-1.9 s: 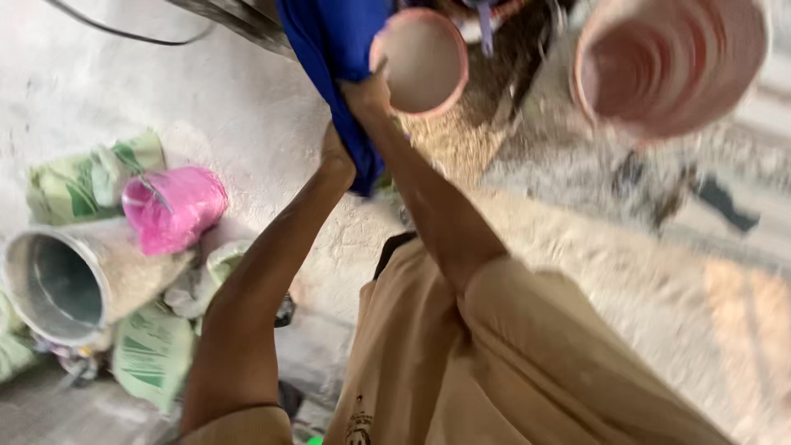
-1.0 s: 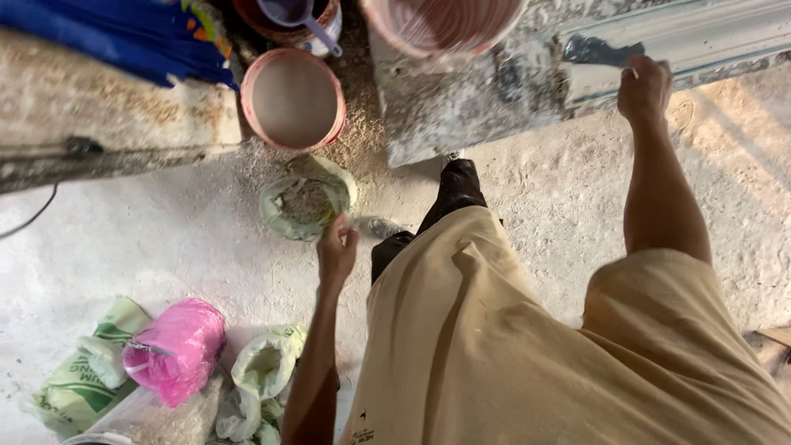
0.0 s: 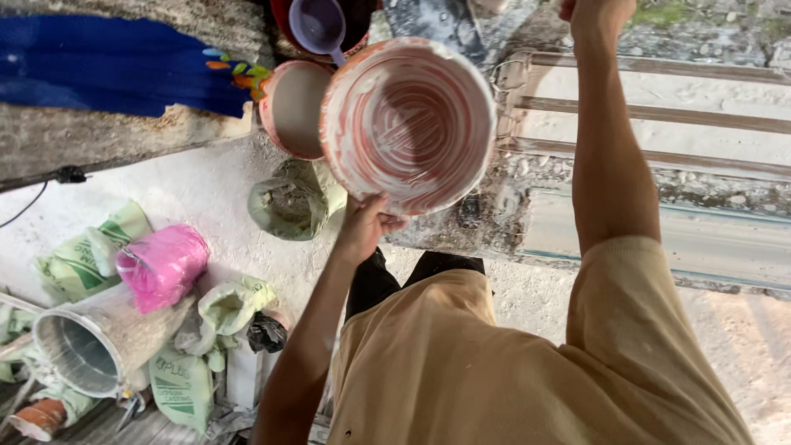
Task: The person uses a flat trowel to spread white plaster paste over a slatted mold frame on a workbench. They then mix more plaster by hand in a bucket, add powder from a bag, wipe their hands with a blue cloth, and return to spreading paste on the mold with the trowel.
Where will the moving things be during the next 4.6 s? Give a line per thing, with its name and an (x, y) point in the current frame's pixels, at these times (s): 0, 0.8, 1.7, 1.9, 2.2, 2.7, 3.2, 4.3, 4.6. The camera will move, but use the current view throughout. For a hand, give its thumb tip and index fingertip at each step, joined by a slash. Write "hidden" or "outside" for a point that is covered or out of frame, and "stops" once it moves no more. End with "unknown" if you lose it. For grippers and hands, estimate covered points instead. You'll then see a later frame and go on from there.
plaster-coated orange mixing bucket: (408, 126) (264, 198) (280, 159) (285, 140) (290, 111) (293, 76) (293, 77) (220, 262) (186, 298)
purple plastic water scoop: (318, 23) (318, 23) (321, 38) (322, 41) (307, 16) (305, 22) (304, 23) (210, 118) (185, 144)
left hand: (386, 192)/(385, 180) (265, 249)/(260, 237) (282, 210)/(277, 207) (289, 190)/(283, 187) (294, 150)/(279, 146) (300, 119)/(302, 117) (297, 120)/(299, 118) (246, 290)/(244, 279) (214, 317)/(211, 308)
right hand: outside (324, 110)/(331, 109) (353, 62)/(354, 46) (328, 39)/(342, 46) (334, 50)/(343, 57) (347, 78)/(348, 53) (329, 65)/(338, 68) (266, 201)/(270, 211) (279, 270)/(285, 263)

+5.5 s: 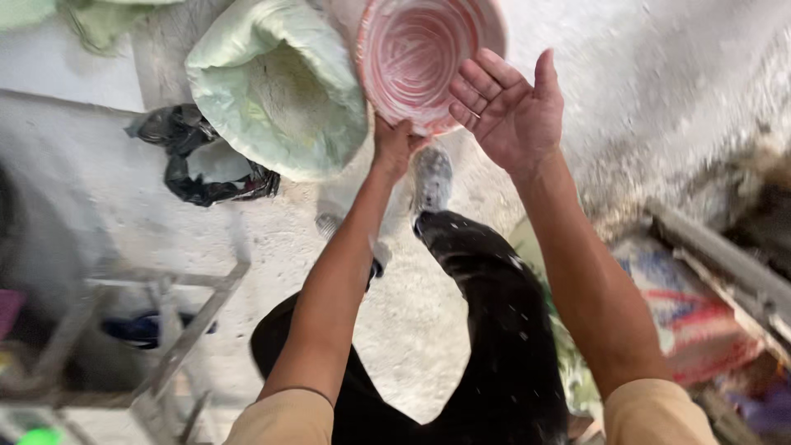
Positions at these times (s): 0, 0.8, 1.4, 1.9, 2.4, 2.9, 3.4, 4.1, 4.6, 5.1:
plaster-coated orange mixing bucket: (426, 56) outside outside outside outside outside outside (421, 24) (424, 25) (393, 30)
open pale green bag of plaster powder: (282, 89) (237, 69) outside outside (265, 46) (273, 56) (277, 64) (268, 92) stops
left hand: (414, 113)/(393, 85) (249, 99)/(254, 99) (307, 112)/(324, 99) (288, 98)/(298, 55) (250, 122)/(258, 83) (266, 83)/(266, 97) (273, 85)/(279, 73) (407, 67)/(391, 46) (412, 53)/(384, 51) (400, 83)/(385, 61)
right hand: (549, 51)/(487, 58) (206, 14)/outside (215, 1)/outside (288, 85)/(280, 86) (297, 5)/(278, 5) outside outside outside outside (279, 84)/(284, 85)

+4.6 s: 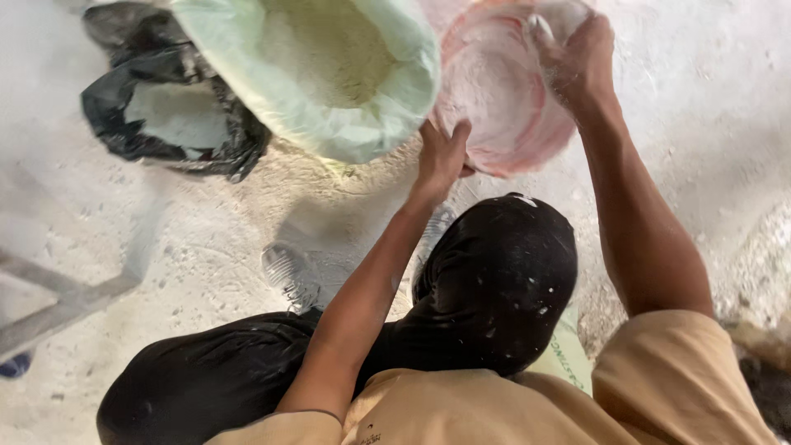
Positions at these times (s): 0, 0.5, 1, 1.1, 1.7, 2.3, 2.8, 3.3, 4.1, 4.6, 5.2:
plaster-coated orange mixing bucket: (509, 87) (488, 70) (488, 70) (488, 70) (488, 70) (488, 70) (488, 70) (488, 70) (518, 86) (701, 182) hidden
small black plastic bag: (173, 109) (173, 109) (173, 109) (173, 109) (181, 101) (168, 88) (175, 87) (183, 120) stops
left hand: (470, 120)/(432, 113) (445, 145)/(427, 124) (228, 166)/(240, 154) (176, 184)/(207, 167) (175, 134)/(181, 127) (193, 139)/(202, 131) (195, 137)/(209, 131) (310, 140)/(296, 149) (490, 133)/(459, 115) (523, 257)/(457, 189) outside
right hand: (534, 24)/(528, 33) (304, 99)/(307, 103) (420, 42)/(425, 59) (486, 51)/(493, 65) (227, 41)/(212, 50) (228, 111)/(240, 106) (145, 76)/(164, 88) outside (505, 97)/(516, 102) (583, 187)/(565, 179) outside

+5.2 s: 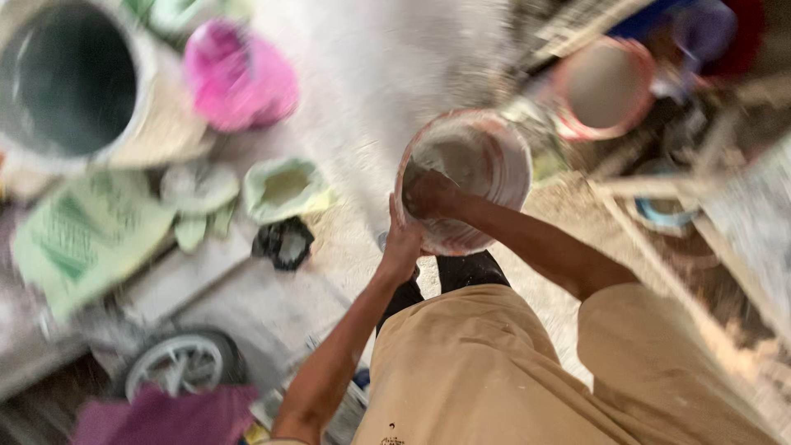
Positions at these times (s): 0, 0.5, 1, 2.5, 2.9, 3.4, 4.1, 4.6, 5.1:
plaster-coated orange mixing bucket: (465, 180) (709, 287) outside outside outside outside outside outside outside
left hand: (422, 228)/(391, 200) (569, 276)/(549, 233) (734, 252)/(713, 203) (688, 221)/(681, 218) (715, 218)/(705, 195) (736, 234)/(727, 196) (674, 215)/(667, 207) (716, 226)/(710, 200) (709, 231)/(695, 208)
right hand: (406, 199)/(413, 184) (544, 223)/(569, 219) (677, 217)/(701, 212) (669, 227)/(675, 226) (654, 212)/(653, 213) (670, 209)/(659, 213) (705, 203)/(706, 205) (723, 224)/(719, 229) (717, 200)/(705, 203)

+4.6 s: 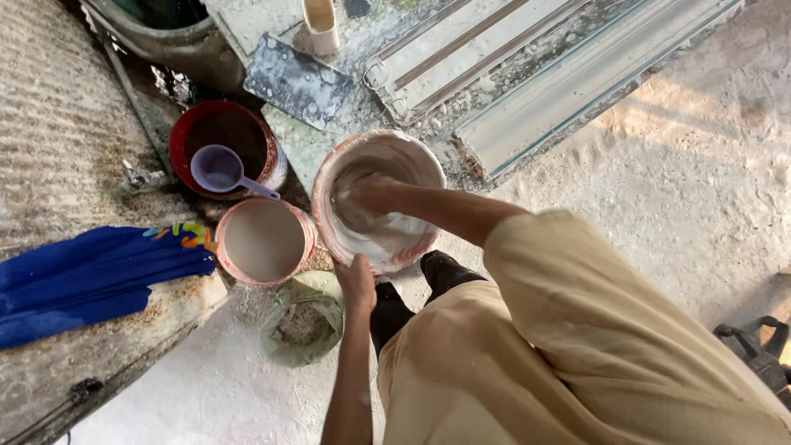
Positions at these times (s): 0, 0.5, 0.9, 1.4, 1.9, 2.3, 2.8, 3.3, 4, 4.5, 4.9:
plaster-coated orange mixing bucket: (378, 201) (374, 204) (377, 199) (378, 185) (392, 169) (380, 174) (375, 168) (382, 162) (370, 181) (355, 175) (365, 177)
left hand: (360, 255)/(341, 237) (365, 258)/(349, 242) (364, 251)/(366, 254) (357, 239)/(340, 224) (372, 227)/(355, 213) (358, 232)/(349, 220) (357, 222)/(344, 208) (360, 214)/(350, 205) (363, 230)/(332, 204) (326, 223)/(308, 206) (340, 226)/(315, 207)
right hand: (371, 210)/(377, 209) (350, 205)/(353, 209) (383, 219)/(386, 214) (370, 223)/(373, 219) (379, 199)/(384, 201) (378, 218)/(377, 212) (368, 210)/(363, 199) (363, 181)/(360, 168) (363, 219)/(367, 211) (339, 218)/(339, 210) (354, 213)/(358, 206)

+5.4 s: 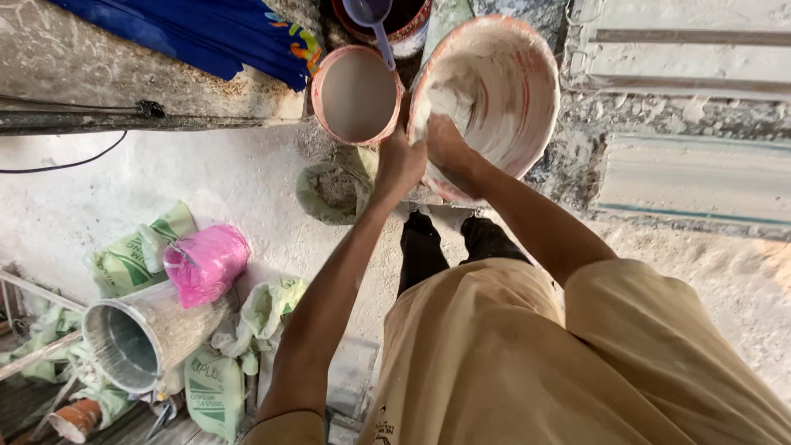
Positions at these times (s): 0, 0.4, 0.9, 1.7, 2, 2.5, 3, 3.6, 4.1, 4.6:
plaster-coated orange mixing bucket: (483, 106) (490, 112) (496, 115) (600, 101) (776, 97) outside outside outside hidden hidden
left hand: (418, 141)/(408, 117) (418, 141)/(411, 119) (444, 147)/(431, 93) (543, 167)/(518, 119) (688, 182)/(669, 140) outside outside outside unknown
right hand: (416, 131)/(419, 124) (462, 90)/(471, 76) (503, 126)/(506, 118) (496, 155)/(494, 143) (719, 134)/(731, 112) outside outside outside unknown

